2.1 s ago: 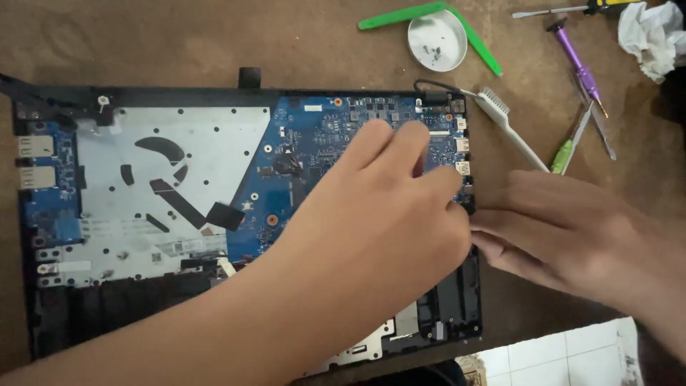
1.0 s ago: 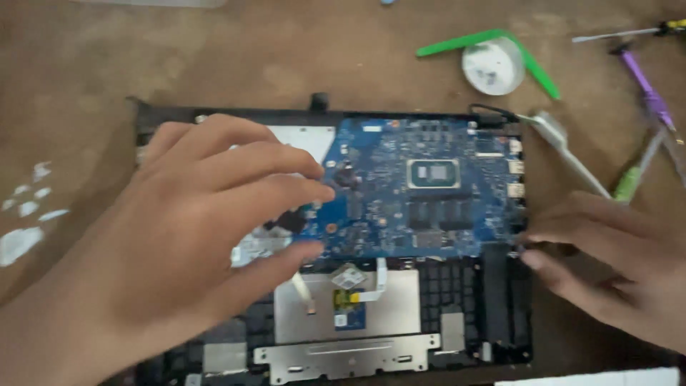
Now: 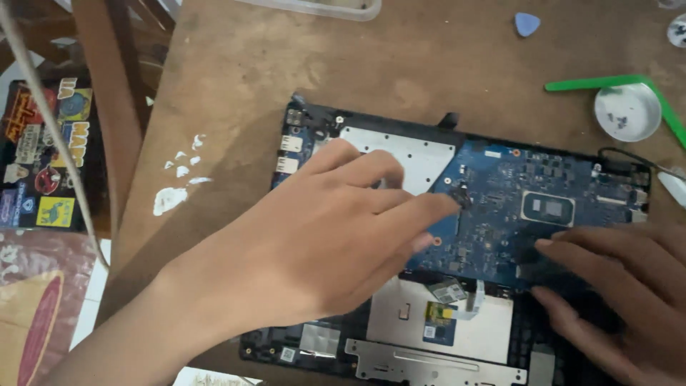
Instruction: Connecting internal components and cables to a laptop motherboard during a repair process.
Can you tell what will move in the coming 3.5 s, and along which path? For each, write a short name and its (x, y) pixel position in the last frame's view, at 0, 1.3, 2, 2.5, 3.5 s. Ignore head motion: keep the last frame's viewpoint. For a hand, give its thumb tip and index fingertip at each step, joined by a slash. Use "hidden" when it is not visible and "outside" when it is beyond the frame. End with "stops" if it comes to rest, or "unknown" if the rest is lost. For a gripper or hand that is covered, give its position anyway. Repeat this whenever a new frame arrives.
Wi-Fi card with white label and antenna wires: (448, 291) hidden hidden (428, 232) hidden
left hand: (427, 241)/(438, 215) (344, 211)/(373, 211) (375, 202)/(390, 208) (340, 230)/(379, 172) (335, 231)/(345, 253)
right hand: (540, 297)/(540, 244) (431, 333)/(410, 291) (444, 307)/(388, 247) (405, 253)/(376, 215) (457, 324)/(403, 286)

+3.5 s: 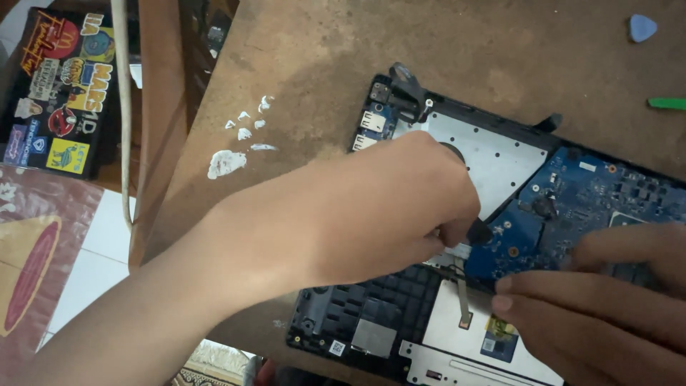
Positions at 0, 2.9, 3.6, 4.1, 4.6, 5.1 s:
left hand: (429, 234)/(433, 259) (444, 197)/(407, 241) (456, 240)/(412, 239) (453, 240)/(409, 244) (402, 250)/(391, 253) (418, 221)/(408, 246)
right hand: (540, 352)/(490, 304) (503, 315)/(468, 282) (516, 338)/(471, 304) (524, 332)/(472, 310) (483, 261)/(456, 253) (468, 224)/(454, 244)

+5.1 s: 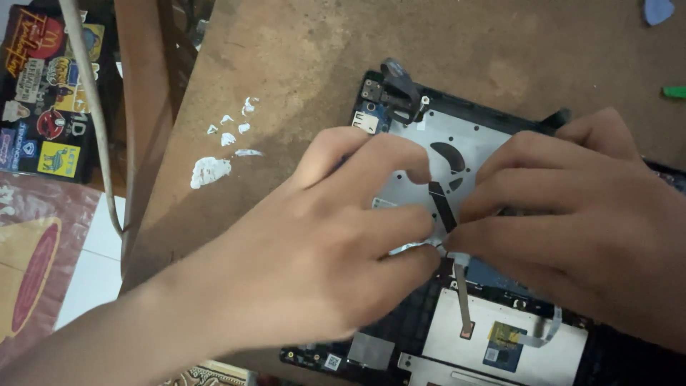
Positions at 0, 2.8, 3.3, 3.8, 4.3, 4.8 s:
left hand: (413, 231)/(403, 258) (450, 290)/(440, 316) (437, 248)/(431, 247) (449, 271)/(446, 266) (448, 292)/(455, 289) (451, 267)/(454, 271)

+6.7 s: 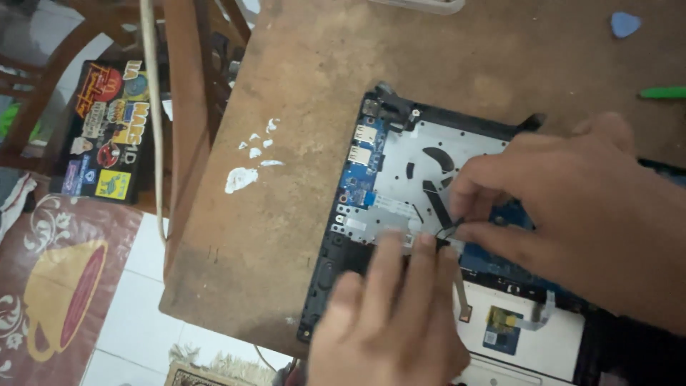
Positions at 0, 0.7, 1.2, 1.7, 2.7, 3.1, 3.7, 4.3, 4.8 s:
Wi-Fi card with white label and antenna wires: hidden (519, 219) (524, 220) (524, 210) (527, 212) (527, 215) (511, 212) (504, 186) (502, 212)
left hand: (453, 286)/(451, 253) (479, 240)/(471, 194) (519, 235)/(507, 213) (519, 222)/(513, 206) (522, 219)/(524, 204) (493, 225)/(512, 187) (416, 227)/(401, 227) (408, 227)/(421, 229) (406, 226)/(415, 234)
right hand: (470, 232)/(470, 228) (502, 204)/(501, 182) (656, 305)/(669, 281) (591, 283)/(598, 250) (651, 284)/outside (646, 282)/(685, 218) (486, 225)/(481, 210) (482, 204)/(480, 198) (463, 223)/(463, 218)

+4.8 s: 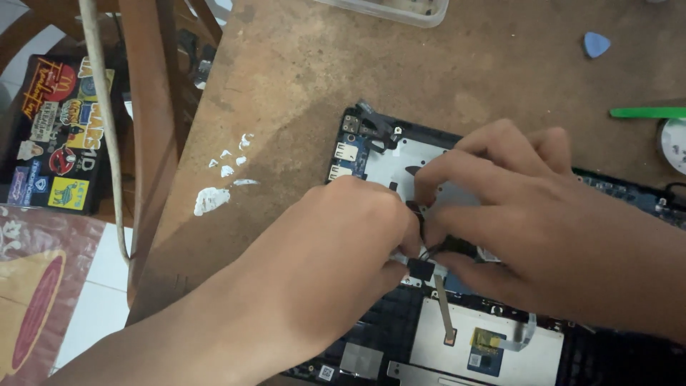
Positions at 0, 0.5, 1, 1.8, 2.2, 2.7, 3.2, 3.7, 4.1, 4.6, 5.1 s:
Wi-Fi card with white label and antenna wires: (488, 254) hidden hidden hidden (507, 256) (510, 254) (504, 253) (517, 249) (506, 246) (508, 245) (497, 242)
left hand: (391, 266)/(400, 274) (395, 269)/(407, 268) (397, 270)/(412, 265) (434, 263)/(438, 270) (441, 254)/(438, 267) (464, 249)/(444, 266) (491, 268)/(483, 240) (489, 262)/(487, 237) (484, 262)/(465, 248) (472, 252)/(462, 255) (469, 265)/(464, 239)
right hand: (448, 260)/(447, 254) (441, 248)/(446, 261) (447, 225)/(465, 254) (466, 264)/(466, 251) (517, 293)/(510, 241) (500, 287)/(505, 244) (501, 276)/(502, 241) (518, 294)/(529, 234) (619, 269)/(674, 220) (620, 276)/(665, 228) (576, 303)/(604, 240)

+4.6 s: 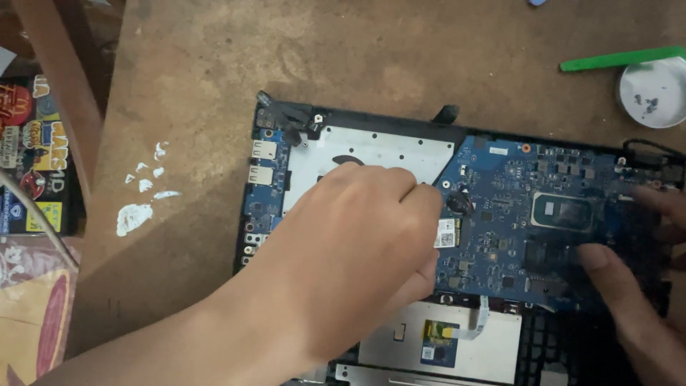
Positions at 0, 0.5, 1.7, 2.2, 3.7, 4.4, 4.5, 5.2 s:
Wi-Fi card with white label and antenna wires: (444, 233) (402, 237) (411, 240) (415, 233) (427, 242) (426, 243) (425, 248) (431, 250)
left hand: (411, 243)/(400, 248) (378, 266)/(372, 237) (336, 258)/(332, 279) (342, 243)/(329, 273) (301, 293)/(307, 313) (368, 332)/(366, 309) (353, 323)/(348, 329) (333, 271)/(332, 266)
right hand: (587, 249)/(635, 191) (535, 285)/(558, 214) (377, 258)/(389, 175) (380, 251)/(391, 168) (376, 260)/(366, 223) (378, 257)/(361, 231) (385, 267)/(358, 243) (398, 260)/(365, 237)

